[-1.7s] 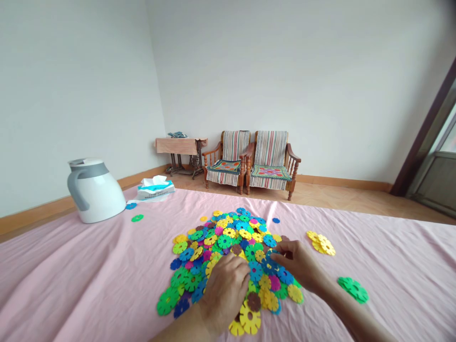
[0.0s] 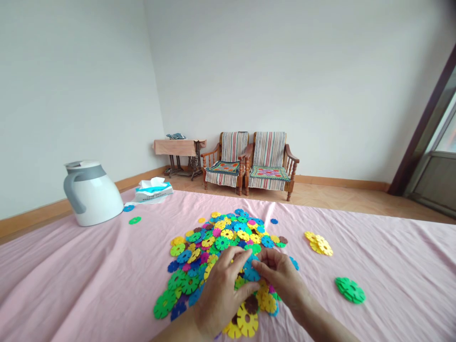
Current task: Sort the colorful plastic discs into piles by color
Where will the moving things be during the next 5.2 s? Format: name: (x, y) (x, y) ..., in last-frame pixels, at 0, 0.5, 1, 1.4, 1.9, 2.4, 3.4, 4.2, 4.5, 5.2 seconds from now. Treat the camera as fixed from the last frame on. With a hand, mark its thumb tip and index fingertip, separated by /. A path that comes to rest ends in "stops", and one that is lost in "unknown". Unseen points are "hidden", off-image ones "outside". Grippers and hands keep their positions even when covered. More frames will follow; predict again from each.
light blue plastic disc: (252, 269) (250, 277) (221, 237) (219, 234) (217, 233) (229, 213) hidden (244, 210) stops
left hand: (255, 282)/(255, 253) (252, 289)/(258, 266) (225, 240)/(222, 226) (222, 240)/(219, 226) (221, 237)/(218, 223) (233, 218)/(233, 212) (251, 212)/(250, 209) (258, 254)/(260, 245) (255, 238)/(253, 243) (264, 275)/(270, 260)
right hand: (249, 261)/(259, 269) (248, 268)/(257, 275) (252, 218)/(253, 225) (232, 213)/(233, 208) (236, 240)/(236, 231) (263, 254)/(259, 242) unknown

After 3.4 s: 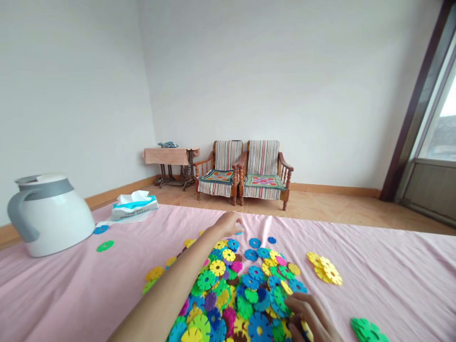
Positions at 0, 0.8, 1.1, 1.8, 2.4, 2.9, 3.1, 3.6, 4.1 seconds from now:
left hand: (246, 230)/(245, 226) (256, 288)/(258, 274) (252, 266)/(250, 272) (264, 323)/(271, 298) (259, 306)/(267, 297) (249, 314)/(262, 292) (249, 305)/(265, 293) (246, 317)/(257, 293) (240, 317)/(254, 296)

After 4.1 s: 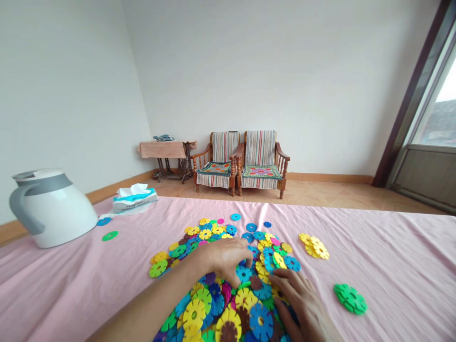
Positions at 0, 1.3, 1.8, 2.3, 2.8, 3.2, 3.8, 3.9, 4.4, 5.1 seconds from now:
light blue plastic disc: (244, 273) (237, 216) (237, 214) (236, 216) (236, 216) (236, 216) (236, 216) (236, 216) hidden hidden
light blue plastic disc: hidden hidden hidden (264, 289) (265, 291) (266, 268) (245, 231) (243, 228) (235, 213) (238, 215)
left hand: (237, 289)/(249, 271) (237, 218)/(235, 214) (242, 220)/(242, 216) (267, 313)/(266, 285) (270, 306)/(262, 287) (261, 271)/(259, 275) (239, 247)/(241, 240) (240, 247)/(240, 242) (237, 215)/(235, 211) (240, 214)/(238, 210)

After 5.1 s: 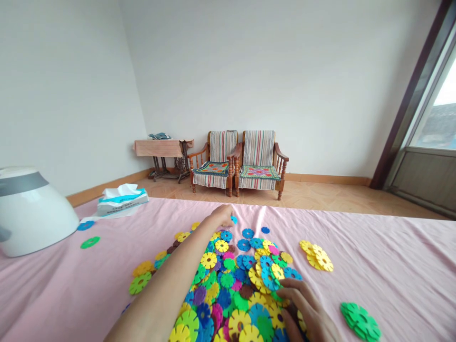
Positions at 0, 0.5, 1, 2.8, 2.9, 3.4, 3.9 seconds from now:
left hand: (236, 218)/(234, 213) (276, 340)/(284, 330) outside (234, 216)/(233, 212) (235, 222)/(236, 219) (214, 288)/(222, 279) (261, 292)/(268, 280)
right hand: (285, 308)/(278, 294) (302, 294)/(291, 285) (299, 293)/(291, 288) (295, 295)/(286, 292) (292, 298)/(283, 290) (275, 329)/(273, 337) (291, 300)/(287, 298)

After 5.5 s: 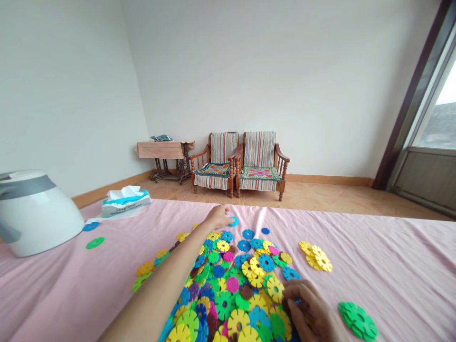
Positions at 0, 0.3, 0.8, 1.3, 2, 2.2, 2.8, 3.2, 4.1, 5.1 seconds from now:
light blue plastic disc: hidden hidden hidden hidden hidden (189, 255) (189, 256) (186, 254) (233, 218) (234, 219)
left hand: (233, 214)/(231, 211) (212, 231)/(215, 230) (216, 301)/(217, 257) (205, 281)/(215, 271) (170, 245)/(171, 254) (183, 247)/(185, 253) (189, 267)/(195, 251) (189, 261)/(192, 251) (237, 217)/(235, 213) (242, 223)/(241, 218)

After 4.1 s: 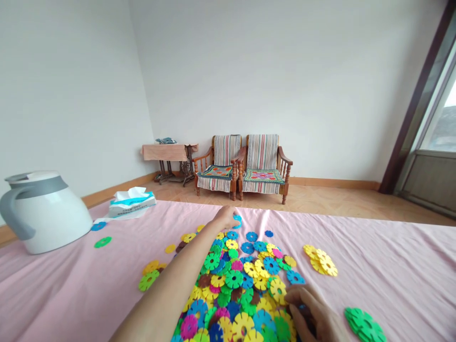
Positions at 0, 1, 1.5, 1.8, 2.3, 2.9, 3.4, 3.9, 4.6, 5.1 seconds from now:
left hand: (240, 219)/(239, 215) (245, 225)/(244, 219) (261, 313)/(268, 292) (231, 293)/(245, 290) (210, 251)/(214, 243) (225, 296)/(238, 274) (219, 291)/(217, 299) outside outside (224, 322)/(236, 312)

